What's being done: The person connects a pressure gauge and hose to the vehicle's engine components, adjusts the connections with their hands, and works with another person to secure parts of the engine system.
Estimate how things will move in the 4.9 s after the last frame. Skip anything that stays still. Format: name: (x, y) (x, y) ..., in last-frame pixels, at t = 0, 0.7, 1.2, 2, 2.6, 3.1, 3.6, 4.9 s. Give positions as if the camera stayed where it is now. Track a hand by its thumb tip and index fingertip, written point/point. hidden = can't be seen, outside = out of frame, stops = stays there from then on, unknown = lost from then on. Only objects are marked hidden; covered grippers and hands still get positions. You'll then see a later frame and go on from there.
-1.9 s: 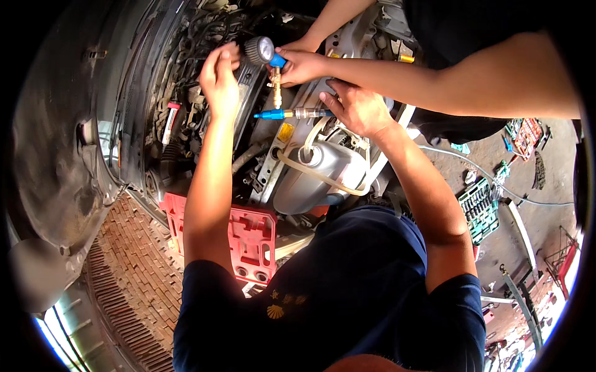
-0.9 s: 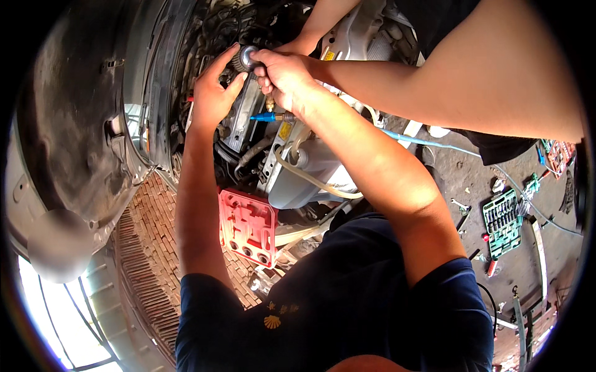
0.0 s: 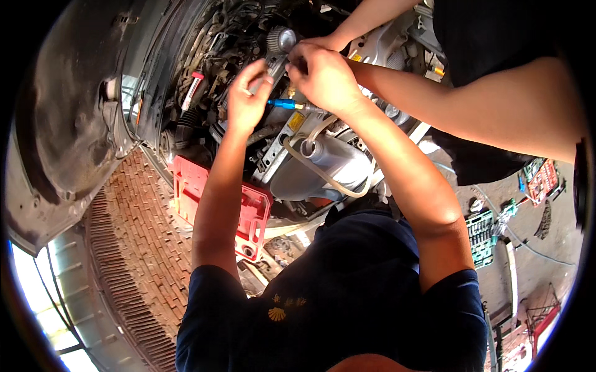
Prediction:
pressure gauge with blue body and brass coupler: (286, 45) (301, 46) (302, 47) (296, 54) stops
blue-tipped metal air nozzle: (288, 104) (297, 105) (298, 103) (287, 97) (285, 99) (284, 102) (284, 104) (363, 234)
light blue air hose: (447, 168) (447, 168) (447, 168) (489, 280) (503, 277) (504, 279) (494, 272) (447, 201)
left hand: (270, 79)/(264, 63) (306, 88)/(297, 95) (307, 86)/(299, 94) (302, 84)/(311, 80) (298, 81)/(304, 80) (298, 78)/(303, 81) (298, 78)/(301, 85) (356, 219)/(375, 196)
right hand: (292, 66)/(297, 57) (292, 71)/(308, 57) (292, 62)/(315, 57) (314, 89)/(317, 80) (320, 93)/(324, 87) (323, 96)/(323, 89) (313, 100)/(315, 92) (373, 246)/(377, 230)

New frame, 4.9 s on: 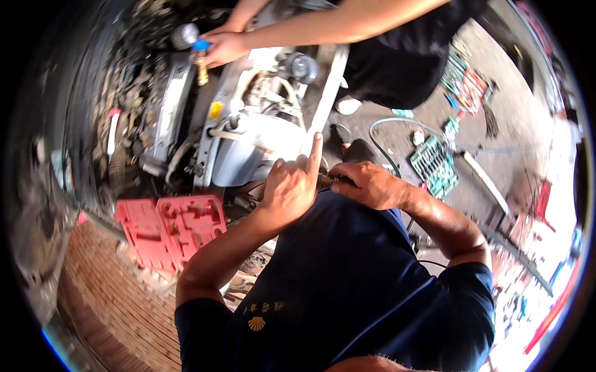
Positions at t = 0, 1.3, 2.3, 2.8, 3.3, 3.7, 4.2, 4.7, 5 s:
blue-tipped metal air nozzle: (322, 179) (382, 179) (253, 226) (201, 242) stops
light blue air hose: (386, 120) (416, 123) (384, 125) stops
translucent plastic hose: (256, 144) (256, 144) (257, 154) (233, 189) (224, 192) (196, 191) (191, 185) (192, 164) (196, 158)
small brass hose fitting: (173, 229) (173, 229) (173, 229) (173, 229) (173, 229) (167, 217) (156, 195) (165, 158) (167, 154)
left hand: (309, 173)/(316, 139) (389, 190)/(378, 175) (198, 237)/(182, 230) (203, 168)/(210, 154) (206, 193)/(202, 188) (180, 223)/(179, 221) (157, 201)/(157, 186) (162, 159)/(168, 151) (166, 155)/(172, 151)
right hand: (339, 189)/(335, 175) (391, 170)/(384, 167) (229, 126)/(234, 111) (221, 148)/(236, 139) (242, 189)/(240, 179) (216, 191)/(224, 185) (215, 184)/(214, 176) (211, 161)/(224, 161) (217, 163)/(224, 153)

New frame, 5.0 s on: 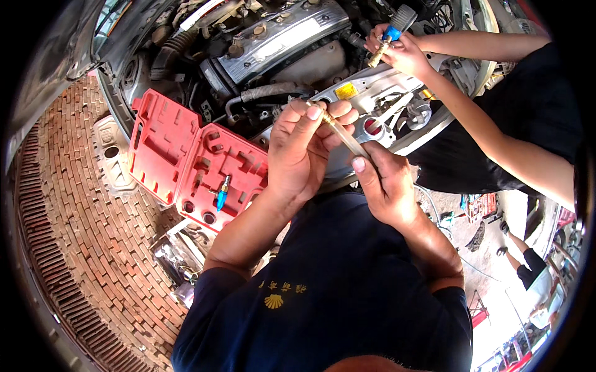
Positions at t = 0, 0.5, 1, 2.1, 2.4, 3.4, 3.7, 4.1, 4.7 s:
translucent plastic hose: (358, 151) (349, 148) (349, 155) (353, 147) (332, 171) (352, 183) (351, 183) (355, 182) (372, 181)
small brass hose fitting: (323, 113) (326, 122) (333, 131) (347, 124) (331, 81) (362, 72) stops
left hand: (312, 108)/(320, 109) (314, 117)/(325, 117) (324, 128)/(331, 127) (344, 134)/(349, 122) (329, 95)/(333, 85) (361, 79)/(356, 76) (360, 80)/(358, 82) (371, 74)/(361, 72) (376, 67)/(365, 69)
right hand: (356, 162)/(359, 154) (346, 158)/(350, 155) (348, 162)/(345, 167) (352, 154)/(346, 157) (354, 145)/(356, 132) (395, 16)/outside (384, 9)/(391, 7) stops

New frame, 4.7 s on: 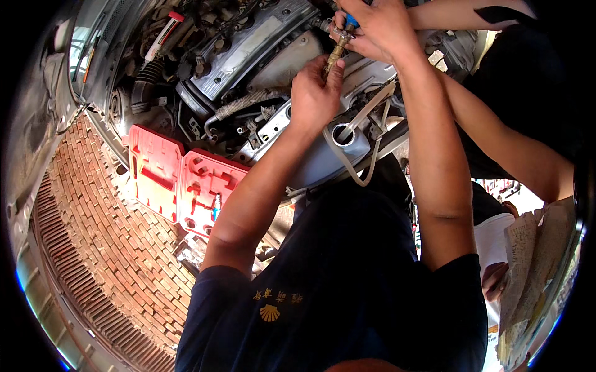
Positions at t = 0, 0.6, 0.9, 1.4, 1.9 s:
pressure gauge with blue body and brass coupler: (350, 21) (349, 21) (349, 21) (350, 9) (351, 18)
translucent plastic hose: (359, 183) (357, 185) (357, 185) (352, 174) (344, 165)
small brass hose fitting: (329, 68) (332, 54) (335, 53) hidden hidden
left hand: (342, 62)/(334, 63) (338, 50)/(344, 65) (334, 50)/(338, 70) (347, 43)/(335, 20) (344, 41)/(339, 30)
right hand: outside outside outside outside (335, 81)/(354, 71)

